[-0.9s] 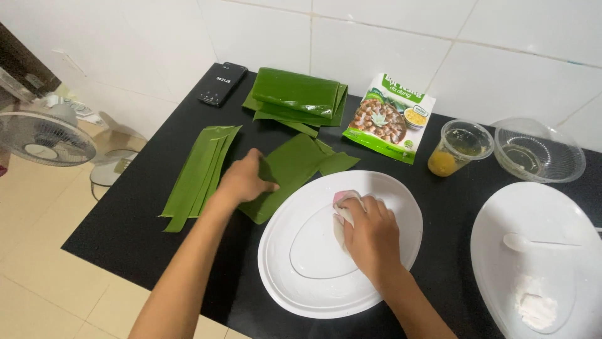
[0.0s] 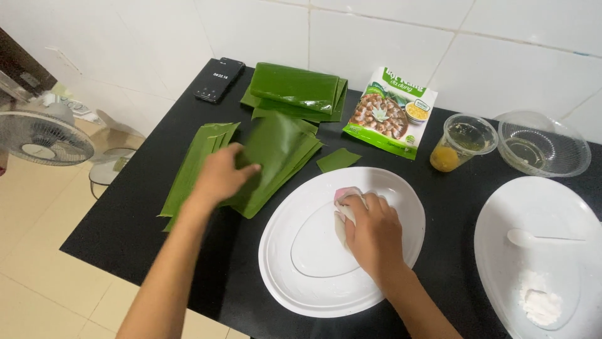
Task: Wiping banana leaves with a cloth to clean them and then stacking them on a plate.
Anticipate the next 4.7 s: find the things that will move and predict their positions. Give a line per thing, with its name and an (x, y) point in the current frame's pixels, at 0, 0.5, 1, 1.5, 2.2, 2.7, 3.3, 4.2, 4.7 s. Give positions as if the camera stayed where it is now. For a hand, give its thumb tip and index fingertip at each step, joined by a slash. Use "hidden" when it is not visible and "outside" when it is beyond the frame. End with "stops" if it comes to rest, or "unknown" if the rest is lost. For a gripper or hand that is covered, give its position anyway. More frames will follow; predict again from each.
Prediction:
white oval plate: (340, 241) (340, 241) (340, 241) (340, 241) (340, 241) (340, 241) (365, 242) (338, 235) (345, 259)
white and pink cloth: (346, 207) (344, 207) (346, 206) (348, 207) (350, 205) (354, 203) (305, 226) (328, 300) (474, 242)
stack of cut banana leaves: (273, 162) (282, 165) (271, 175) stops
narrow banana leaf strip: (188, 187) (188, 187) (189, 181) (182, 154) (333, 161) (342, 186) stops
left hand: (256, 166)/(238, 150) (287, 187)/(259, 154) (205, 171)/(175, 156) (176, 161)/(175, 161) (319, 165)/(319, 161) (256, 247)/(252, 233) (288, 240)/(287, 232) (274, 238)/(259, 232) (269, 250)/(256, 224)
right hand: (349, 215)/(345, 202) (348, 214)/(344, 202) (345, 217)/(344, 202) (346, 217)/(344, 202) (350, 216)/(347, 203) (338, 224)/(350, 196) (340, 256)/(303, 228) (343, 308)/(320, 311) (497, 215)/(480, 252)

